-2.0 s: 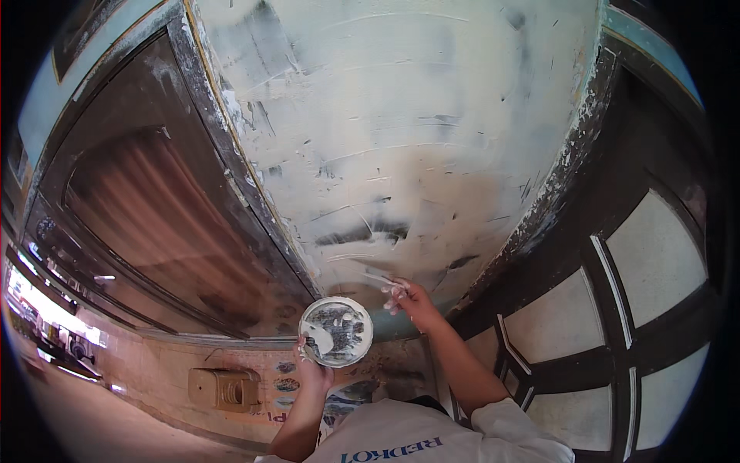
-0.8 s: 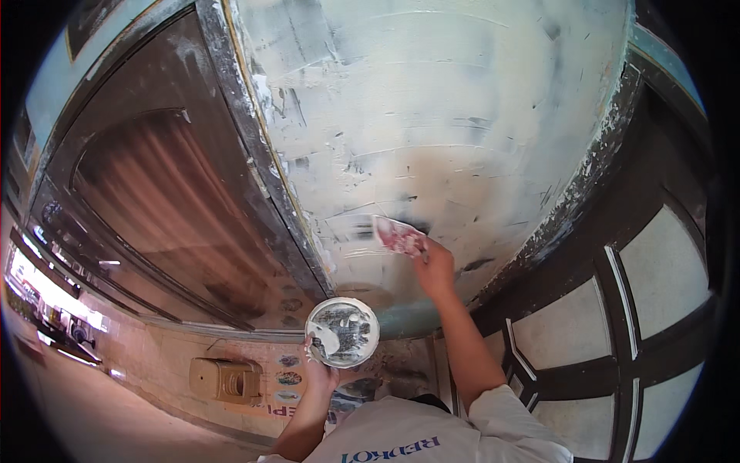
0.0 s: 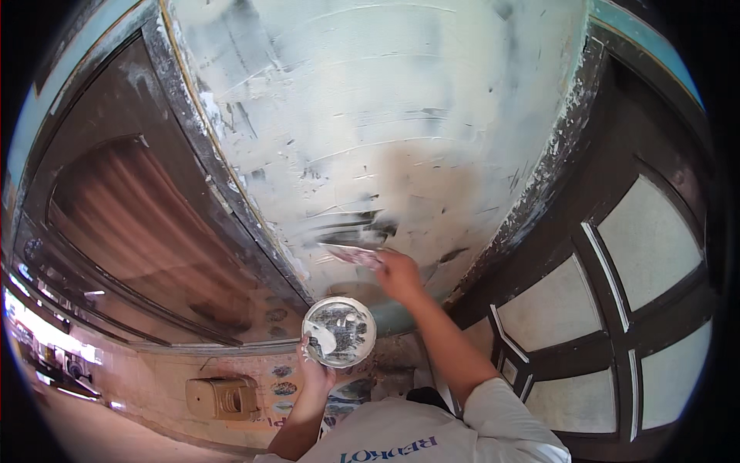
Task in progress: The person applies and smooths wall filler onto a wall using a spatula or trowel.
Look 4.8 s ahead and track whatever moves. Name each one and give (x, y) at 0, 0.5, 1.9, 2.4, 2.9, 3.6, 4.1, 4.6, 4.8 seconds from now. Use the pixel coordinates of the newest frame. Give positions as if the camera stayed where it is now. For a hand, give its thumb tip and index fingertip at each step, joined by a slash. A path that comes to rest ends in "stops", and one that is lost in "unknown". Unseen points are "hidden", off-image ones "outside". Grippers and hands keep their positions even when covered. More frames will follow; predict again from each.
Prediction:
red putty spatula: (354, 256) (397, 220) (400, 220) (384, 225) (361, 231) (319, 251) (324, 237) (367, 259) (363, 289)
round lid with wall filler: (339, 331) (342, 331) (348, 343) (342, 342) (330, 344) (314, 349) (313, 347) (330, 338) (331, 345)
left hand: (304, 337)/(316, 326) (304, 338)/(318, 325) (312, 352)/(325, 337) (303, 353)/(317, 338) (295, 357)/(307, 342) (281, 360)/(291, 346) (278, 363)/(288, 347) (293, 348)/(306, 333) (295, 355)/(308, 339)
right hand: (386, 265)/(383, 252) (411, 242)/(412, 237) (407, 238)/(402, 229) (396, 244)/(390, 241) (369, 249)/(362, 246) (337, 261)/(332, 260) (337, 257)/(331, 261) (380, 268)/(373, 271) (377, 293)/(375, 287)

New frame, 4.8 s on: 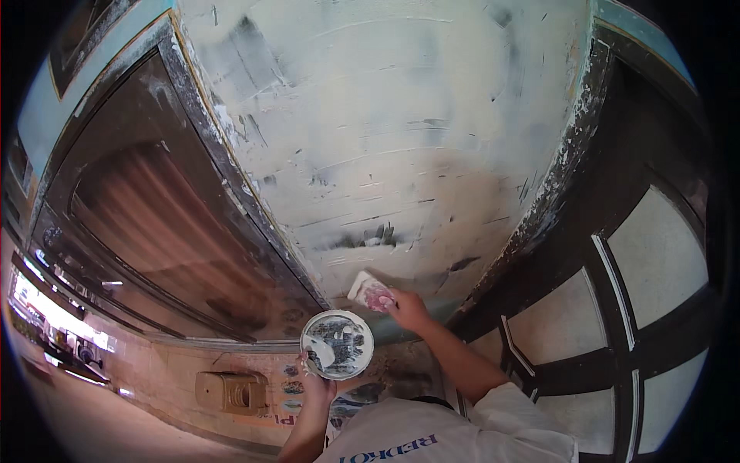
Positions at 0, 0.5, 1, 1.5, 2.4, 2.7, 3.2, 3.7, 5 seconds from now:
red putty spatula: (372, 293) (366, 248) (376, 272) (353, 272) (390, 232) (388, 141) (387, 274) (372, 263) (362, 279)
round lid with wall filler: (336, 345) (340, 346) (344, 346) (336, 348) (334, 337) (337, 334) (327, 349) (329, 345) (321, 345)
right hand: (386, 298)/(384, 292) (382, 257)/(379, 252) (396, 261)/(395, 259) (364, 271)/(364, 268) (401, 241)/(400, 235) (413, 152)/(414, 144) (395, 282)/(393, 277) (380, 273)/(377, 274) (379, 289)/(382, 287)

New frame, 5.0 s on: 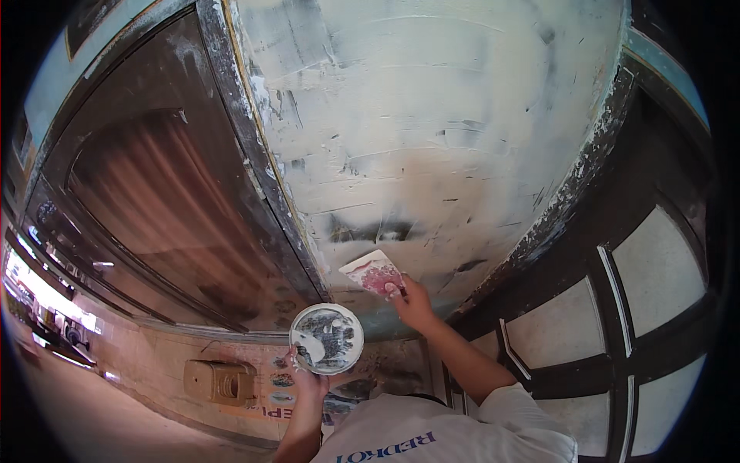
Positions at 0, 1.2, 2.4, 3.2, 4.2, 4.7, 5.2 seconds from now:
red putty spatula: (375, 274) (422, 313) (421, 307) (398, 291) (373, 277) (305, 101) (307, 43)
round lid with wall filler: (326, 339) (356, 320) (394, 331) (367, 315) (351, 312) (334, 311) (325, 313)
left hand: (290, 347)/(303, 333) (315, 330)/(331, 315) (365, 344)/(363, 326) (332, 327)/(345, 310) (316, 322)/(329, 303) (300, 323)/(311, 304) (289, 325)/(302, 307)
right hand: (391, 286)/(393, 283) (434, 293)/(425, 291) (436, 295)/(434, 286) (424, 294)/(421, 278) (403, 280)/(389, 262) (348, 112)/(330, 103) (351, 43)/(326, 26)

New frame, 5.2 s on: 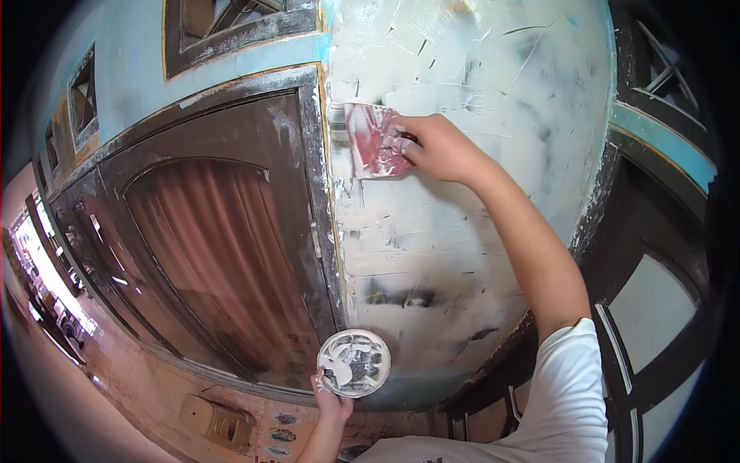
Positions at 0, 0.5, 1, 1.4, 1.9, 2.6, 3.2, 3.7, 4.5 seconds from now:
red putty spatula: (377, 141) (387, 148) (380, 174) (380, 151) (427, 146) (368, 193) (370, 184) (365, 227) (359, 289)
round lid with wall filler: (354, 362) (350, 367) (352, 368) (354, 369) (356, 371) (349, 371) (355, 369) (352, 371) (349, 378)
left hand: (320, 369)/(333, 355) (317, 373)/(329, 360) (321, 374)/(332, 362) (320, 374)/(333, 364) (322, 376)/(334, 364) (315, 377)/(326, 366) (320, 375)/(330, 364) (319, 379)/(330, 367) (317, 387)/(327, 374)
right hand: (409, 147)/(391, 130) (411, 160)/(400, 151) (406, 191)/(391, 176) (402, 164)/(389, 154) (444, 178)/(432, 168) (397, 174)/(390, 165) (397, 153)/(383, 142) outside (380, 303)/(368, 297)

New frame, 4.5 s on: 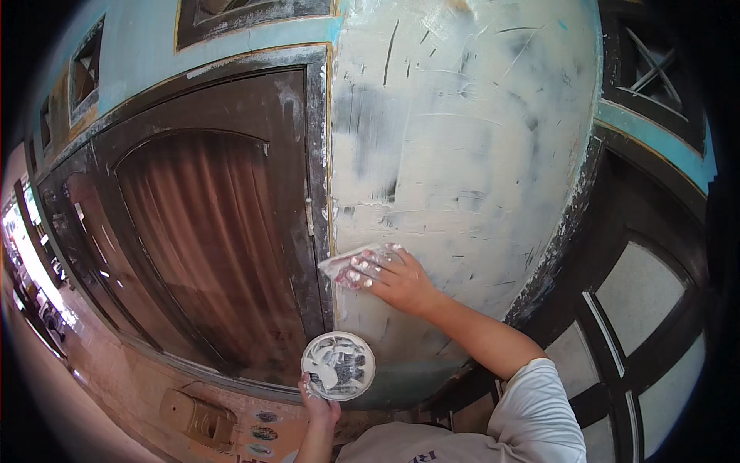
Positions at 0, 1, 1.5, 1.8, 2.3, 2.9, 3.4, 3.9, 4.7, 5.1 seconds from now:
red putty spatula: (353, 266) (383, 255) (376, 287) (382, 272) (385, 216) (377, 317) (396, 294) (393, 273) (401, 259) (404, 264)
round lid with wall filler: (339, 366) (344, 360) (338, 367) (333, 372) (334, 371) (321, 377) (336, 373) (345, 375) (334, 377) (343, 374)
left hand: (305, 374)/(315, 362) (308, 368)/(318, 356) (304, 375)/(315, 363) (299, 380)/(309, 369) (297, 378)/(310, 364) (286, 384)/(299, 369) (303, 377)/(316, 365) (308, 378)/(322, 367) (297, 382)/(312, 369) (308, 376)/(321, 367)
right hand: (374, 280)/(362, 274) (411, 244)/(400, 236) (404, 280)/(391, 253) (404, 273)/(397, 265) (393, 231)/(386, 235) (388, 323)/(382, 328) (403, 303)/(397, 306) (395, 287)/(389, 291) (405, 283)/(397, 287) (411, 285)/(404, 291)

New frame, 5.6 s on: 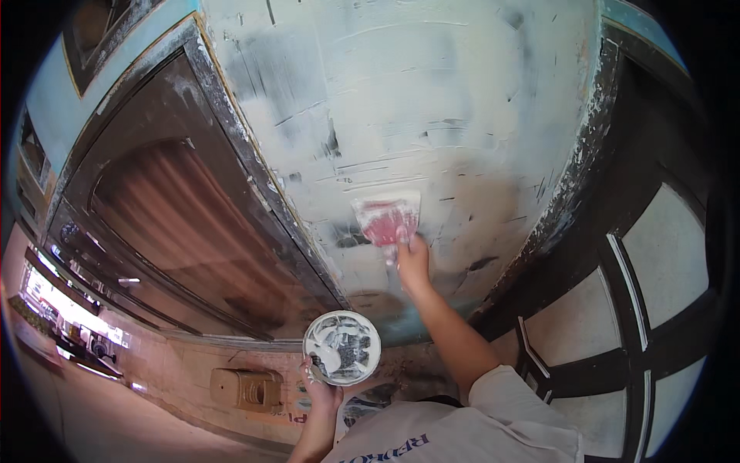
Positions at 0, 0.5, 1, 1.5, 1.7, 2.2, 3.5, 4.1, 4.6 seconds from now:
red putty spatula: (387, 219) (391, 251) (388, 267) (390, 270) (407, 219) (401, 263) (356, 255) hidden hidden
right hand: (396, 242)/(390, 250) (404, 263)/(398, 268) (399, 274)/(395, 282) (403, 273)/(399, 281) (414, 243)/(409, 248) (412, 269)/(406, 276) (369, 257)/(369, 254) (364, 233)/(364, 233) (359, 242)/(359, 240)

